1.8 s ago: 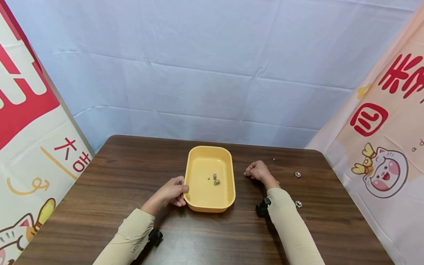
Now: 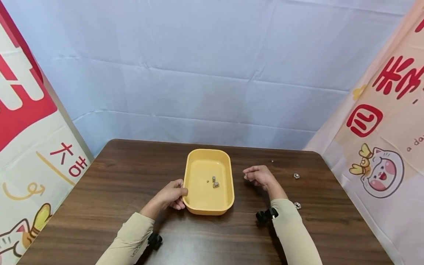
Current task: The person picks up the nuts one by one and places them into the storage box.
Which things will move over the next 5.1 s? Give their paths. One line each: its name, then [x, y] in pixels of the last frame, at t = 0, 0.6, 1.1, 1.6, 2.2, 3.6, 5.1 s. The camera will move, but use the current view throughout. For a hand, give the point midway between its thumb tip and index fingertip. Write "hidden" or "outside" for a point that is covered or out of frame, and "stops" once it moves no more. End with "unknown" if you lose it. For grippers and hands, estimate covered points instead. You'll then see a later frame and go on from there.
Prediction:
small metal nut: [245, 177] [242, 176] [236, 172] [229, 167] [220, 166] [209, 180] [210, 187]
right hand: [249, 173] [247, 174] [240, 171] [233, 166] [223, 165] [217, 175] [220, 180]

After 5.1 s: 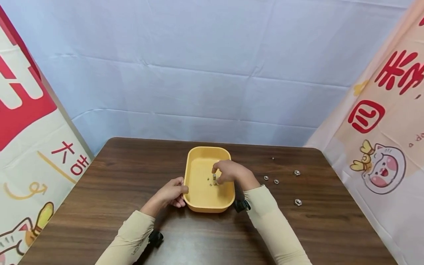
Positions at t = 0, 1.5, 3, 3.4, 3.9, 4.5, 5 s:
right hand: [220, 178] [250, 181] [272, 187] [273, 182] [273, 180] [270, 179] [271, 183]

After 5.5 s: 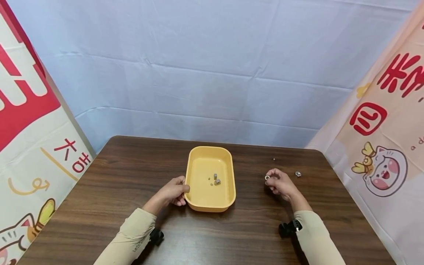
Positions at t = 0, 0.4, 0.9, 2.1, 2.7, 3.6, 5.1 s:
medium silver hex nut: [267, 177] [266, 177] [262, 177] [243, 169] [234, 167] [222, 163] [213, 177]
right hand: [271, 180] [270, 179] [267, 178] [247, 170] [238, 168] [227, 163] [221, 170]

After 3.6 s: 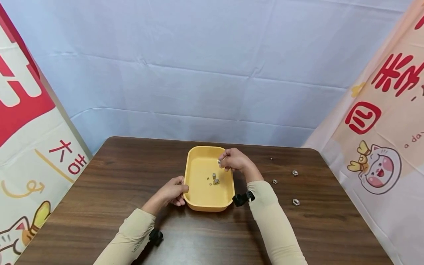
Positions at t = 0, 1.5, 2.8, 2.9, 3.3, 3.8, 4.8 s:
medium silver hex nut: [219, 163] [211, 177] [208, 173] stops
right hand: [224, 163] [218, 170] [222, 170] [221, 169] [228, 171] [235, 173] [249, 179]

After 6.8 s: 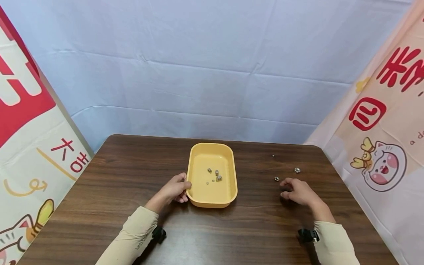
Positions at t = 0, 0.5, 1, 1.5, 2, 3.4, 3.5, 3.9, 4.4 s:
large silver hex nut: hidden hidden [297, 198] [297, 199] [296, 200] [300, 186] [300, 185] [294, 182] [281, 176]
right hand: [285, 190] [295, 189] [305, 195] [302, 202] [302, 202] [301, 186] [301, 186] [295, 182] [284, 176]

